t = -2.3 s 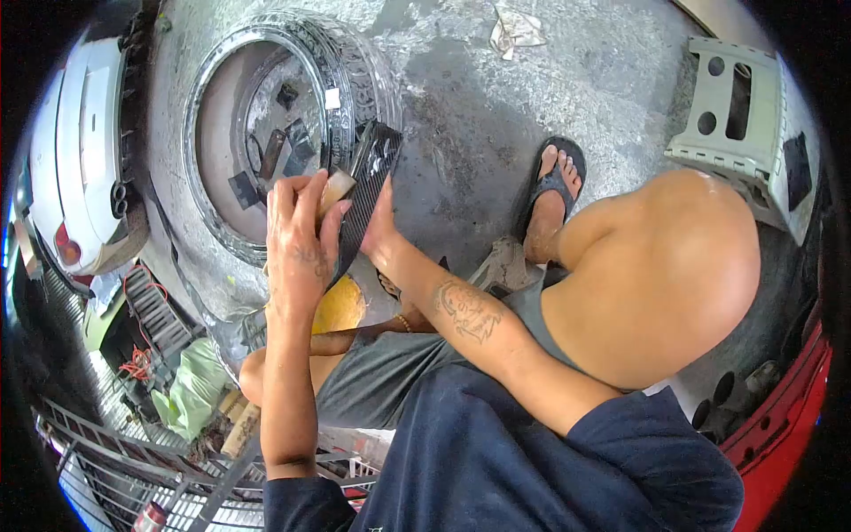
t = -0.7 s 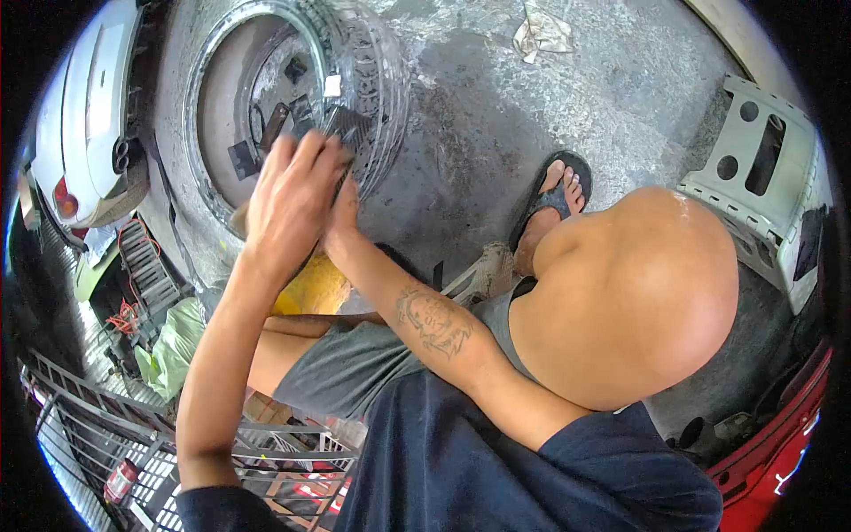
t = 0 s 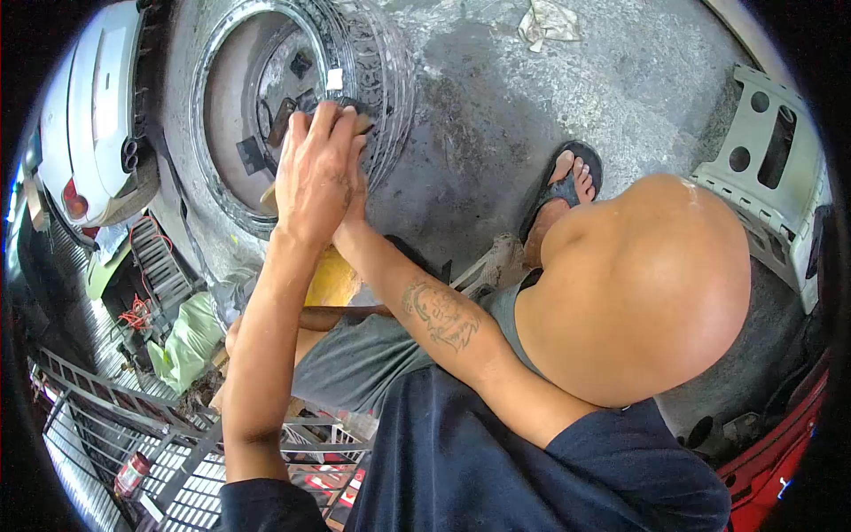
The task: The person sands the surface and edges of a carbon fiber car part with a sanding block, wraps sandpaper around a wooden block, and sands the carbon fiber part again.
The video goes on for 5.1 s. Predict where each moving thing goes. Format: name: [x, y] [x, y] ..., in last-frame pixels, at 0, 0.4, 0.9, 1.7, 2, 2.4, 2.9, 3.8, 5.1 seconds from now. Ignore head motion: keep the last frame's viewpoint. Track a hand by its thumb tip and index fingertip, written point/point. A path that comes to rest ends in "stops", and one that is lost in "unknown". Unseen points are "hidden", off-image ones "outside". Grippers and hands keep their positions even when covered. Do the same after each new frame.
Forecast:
long black carbon fiber car part: [351, 109] [350, 119] [350, 118] [355, 111] [356, 109] [353, 111] [347, 117] [344, 123] [345, 132]
wooden sanding block: [312, 162] [310, 181] [302, 179] [317, 159] [315, 163] [317, 165] [312, 175] [310, 182] [305, 191]
left hand: [350, 149]/[350, 118] [344, 155]/[339, 124] [335, 150]/[332, 122] [350, 150]/[351, 118] [349, 152]/[350, 120] [352, 155]/[355, 122] [348, 165]/[356, 132] [345, 153]/[343, 124] [337, 162]/[336, 131]
right hand: [308, 157]/[319, 151] [309, 162]/[320, 148] [333, 156]/[318, 141] [314, 148]/[321, 151] [338, 148]/[323, 148] [314, 162]/[315, 155] [312, 154]/[317, 147] [344, 149]/[320, 143] [321, 152]/[310, 149]

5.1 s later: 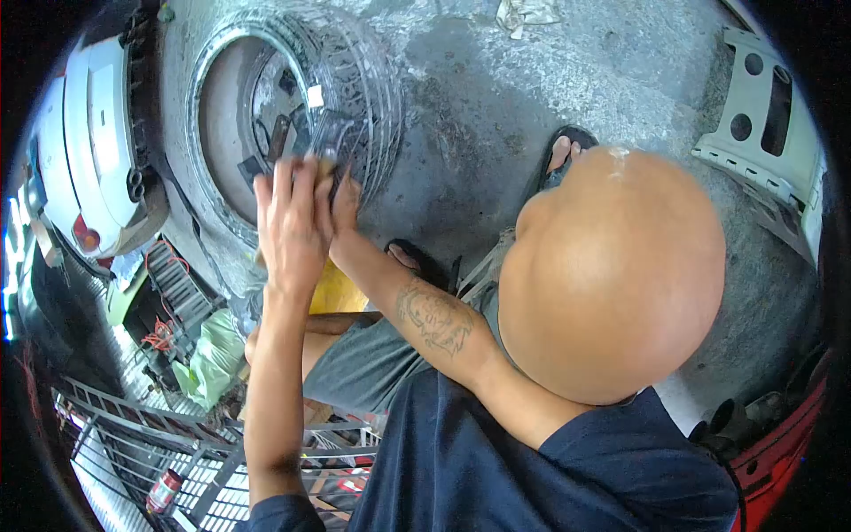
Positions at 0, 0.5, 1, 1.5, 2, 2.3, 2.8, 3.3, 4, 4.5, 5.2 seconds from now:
long black carbon fiber car part: [338, 144] [340, 138] [341, 132] [320, 185] [299, 250] [252, 313] [233, 331] [212, 390] stops
wooden sanding block: [295, 213] [317, 152] [308, 193] [319, 141] hidden hidden hidden [205, 331] [222, 293] [197, 295] [217, 337]
black sandpaper sheet: hidden hidden hidden hidden hidden hidden hidden [180, 310] [153, 267] [129, 244] [172, 291]
left hand: [322, 181]/[317, 151] [350, 134]/[346, 106] [344, 158]/[345, 130] [353, 120]/[350, 95] [224, 356]/[228, 355] [282, 347]/[286, 343] [295, 334]/[299, 337] [167, 319]/[176, 297] [130, 285]/[144, 228] [161, 298]/[167, 250] [161, 327]/[169, 281]
right hand: [314, 168]/[304, 165] [298, 167]/[304, 161] [301, 163]/[318, 152] [308, 169]/[314, 150] [344, 148]/[310, 160] [309, 172]/[288, 191] [318, 146]/[282, 181] [276, 163]/[283, 176] [171, 300]/[181, 254] [118, 255]/[124, 195] [168, 298]/[164, 247]

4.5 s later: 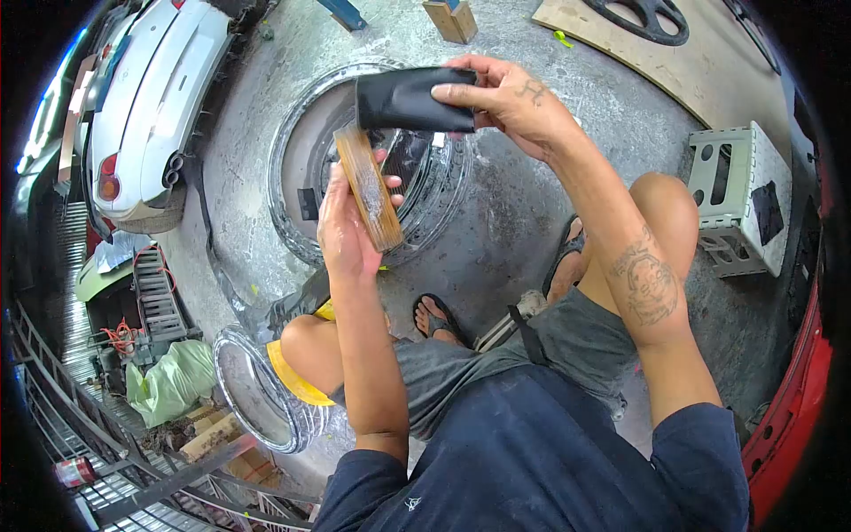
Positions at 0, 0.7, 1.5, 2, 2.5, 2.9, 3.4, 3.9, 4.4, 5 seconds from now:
long black carbon fiber car part: [314, 290] [314, 290] [314, 290] [314, 290] [314, 290] [314, 290] [314, 290] [314, 290] [379, 255] [414, 231]
wooden sanding block: [368, 189] [387, 217] [407, 222] [407, 229] [400, 228] [394, 219] [240, 282] hidden hidden [240, 366]
black sandpaper sheet: [415, 100] [393, 154] [396, 164] [406, 171] [381, 175] [375, 164] [231, 256] hidden hidden [237, 358]
left hand: [338, 169]/[366, 145] [347, 176]/[371, 156] [345, 181]/[390, 161] [355, 180]/[393, 165] [363, 183]/[389, 175] [377, 174]/[352, 148] [237, 255]/[236, 251] [309, 362]/[307, 359] [327, 361]/[322, 357] [250, 353]/[237, 351]
right hand: [434, 92]/[433, 79] [412, 146]/[409, 127] [401, 151]/[386, 132] [399, 158]/[383, 143] [394, 157]/[399, 155] [385, 158]/[393, 151] [393, 123]/[394, 126] [436, 177]/[411, 196] [421, 193]/[392, 200] [430, 198]/[400, 200]

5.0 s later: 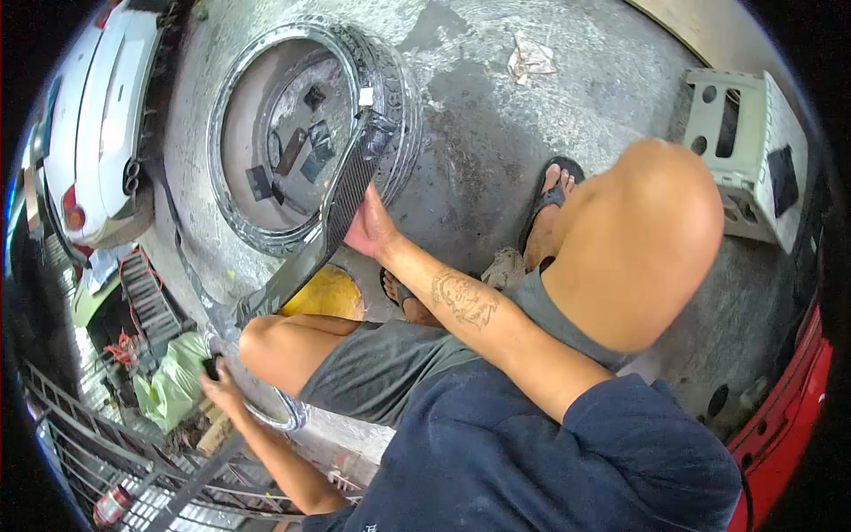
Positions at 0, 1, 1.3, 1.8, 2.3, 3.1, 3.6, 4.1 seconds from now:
long black carbon fiber car part: [330, 229] [359, 205] [368, 191] [365, 181] [351, 189] [359, 185] [369, 170] [349, 187]
wooden sanding block: [217, 372] [321, 172] [323, 169] [319, 180] [325, 178] [320, 162] [325, 158] [334, 151]
black sandpaper sheet: [213, 366] [367, 144] [374, 135] [367, 149] [343, 163] [369, 129] [374, 127] [346, 143]
left hand: [223, 358]/[211, 358] [363, 166]/[370, 132] [368, 160]/[375, 124] [366, 157]/[366, 126] [352, 163]/[335, 139] [367, 146]/[369, 118] [363, 148]/[369, 118] [360, 145]/[344, 120]
right hand: [364, 169]/[329, 178] [363, 169]/[332, 162] [366, 167]/[335, 163] [362, 171]/[329, 168] [360, 163]/[323, 159] [353, 169]/[323, 170] stops

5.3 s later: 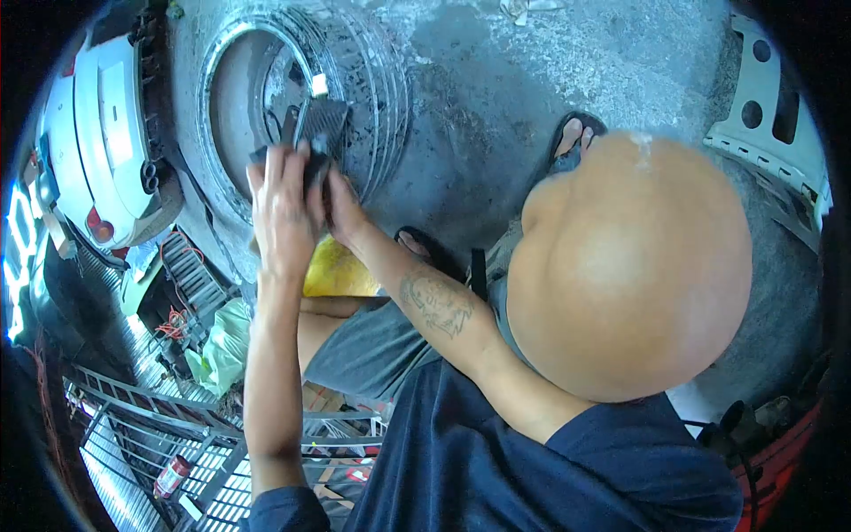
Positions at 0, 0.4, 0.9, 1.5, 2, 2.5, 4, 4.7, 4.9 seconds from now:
long black carbon fiber car part: [327, 180] [324, 182] [324, 181] [306, 195] [321, 179] [321, 181] [319, 157] [314, 201] [312, 200]
wooden sanding block: [275, 210] [269, 211] [272, 217] [249, 175] [266, 207] [275, 222] [265, 213] [250, 181] [244, 204]
black sandpaper sheet: [310, 166] [304, 166] [304, 169] [257, 149] [301, 160] [301, 173] [308, 174] [311, 132] [309, 156]
left hand: [310, 174]/[306, 141] [306, 162]/[297, 133] [305, 169]/[296, 138] [277, 146]/[255, 135] [299, 169]/[293, 133] [305, 169]/[294, 144] [312, 185]/[297, 151] [303, 162]/[313, 122] [302, 168]/[309, 132]

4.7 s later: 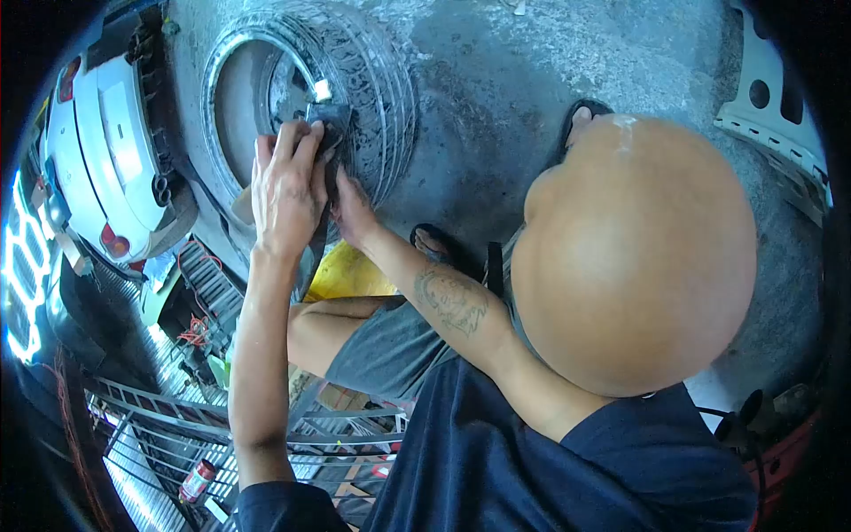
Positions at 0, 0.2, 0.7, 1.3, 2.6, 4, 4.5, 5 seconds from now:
long black carbon fiber car part: [326, 206] [324, 205] [318, 207] [326, 209] [334, 187] [327, 149] [330, 152] [329, 181]
wooden sanding block: [259, 193] [256, 216] [246, 202] [259, 200] [274, 232] [274, 225] [274, 219] [271, 200]
black sandpaper sheet: [316, 140] [316, 164] [286, 131] [312, 144] [321, 177] [323, 170] [322, 164] [321, 140]
left hand: [311, 170]/[317, 129] [311, 176]/[315, 140] [295, 148]/[286, 119] [309, 169]/[311, 133] [317, 180]/[312, 146] [318, 176]/[317, 142] [313, 178]/[315, 141] [316, 165]/[317, 131]

